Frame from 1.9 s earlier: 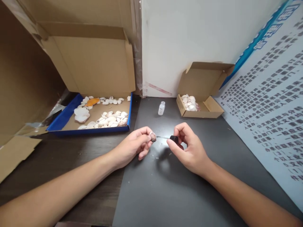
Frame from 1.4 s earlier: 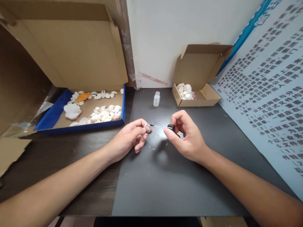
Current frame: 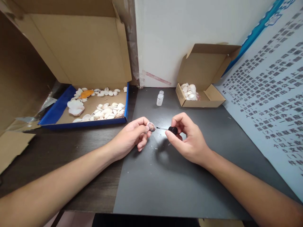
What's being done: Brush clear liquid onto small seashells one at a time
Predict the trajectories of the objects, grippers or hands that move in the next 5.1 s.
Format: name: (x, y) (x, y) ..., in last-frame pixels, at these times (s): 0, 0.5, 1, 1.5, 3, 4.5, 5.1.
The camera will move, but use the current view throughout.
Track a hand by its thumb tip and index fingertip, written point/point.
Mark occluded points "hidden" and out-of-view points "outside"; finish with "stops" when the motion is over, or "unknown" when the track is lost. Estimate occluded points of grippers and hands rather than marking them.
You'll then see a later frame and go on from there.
right hand: (168, 132)/(174, 130) (168, 134)/(175, 131) (168, 132)/(175, 130) (170, 132)/(174, 130) (171, 124)/(172, 123) (171, 130)/(171, 128) (169, 132)/(172, 129)

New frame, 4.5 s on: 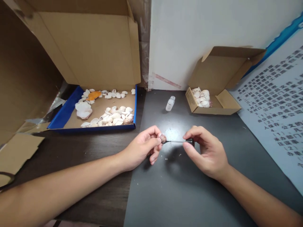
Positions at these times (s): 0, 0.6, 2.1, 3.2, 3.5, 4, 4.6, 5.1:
right hand: (185, 143)/(187, 142) (184, 146)/(188, 143) (184, 146)/(186, 141) (183, 147)/(182, 146) (184, 145)/(185, 145) (186, 142)/(185, 144) stops

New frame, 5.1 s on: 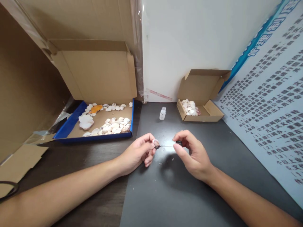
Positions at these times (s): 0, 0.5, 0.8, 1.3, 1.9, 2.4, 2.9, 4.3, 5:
black bottle cap with brush: (176, 145) (175, 145) (175, 144) (175, 144) (175, 145) (174, 141) (172, 143) (176, 139) (176, 144)
right hand: (173, 145)/(174, 144) (173, 146)/(173, 146) (173, 145)/(173, 143) (173, 145)/(175, 143) (173, 146)/(173, 142) (173, 144)/(172, 142) (171, 143)/(173, 142) (174, 141)/(178, 139) (175, 143)/(181, 143)

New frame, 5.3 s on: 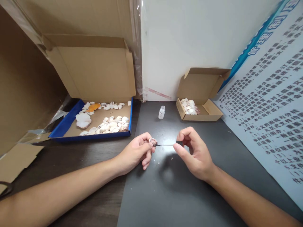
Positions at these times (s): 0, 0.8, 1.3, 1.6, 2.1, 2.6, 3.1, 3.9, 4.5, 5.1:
right hand: (173, 145)/(180, 144) (172, 145)/(180, 145) (172, 143)/(179, 143) (173, 144)/(178, 144) (173, 144)/(178, 143) (173, 144)/(179, 144) (173, 143)/(179, 143) (175, 140)/(179, 141) stops

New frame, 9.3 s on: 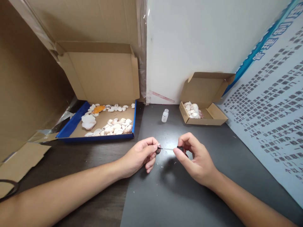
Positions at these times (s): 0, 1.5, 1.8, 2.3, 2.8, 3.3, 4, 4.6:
right hand: (175, 148)/(180, 149) (178, 149)/(184, 151) (178, 151)/(184, 152) (178, 153)/(184, 154) (178, 150)/(185, 152) (176, 154)/(184, 156) (177, 153)/(186, 156) (178, 152)/(186, 154)

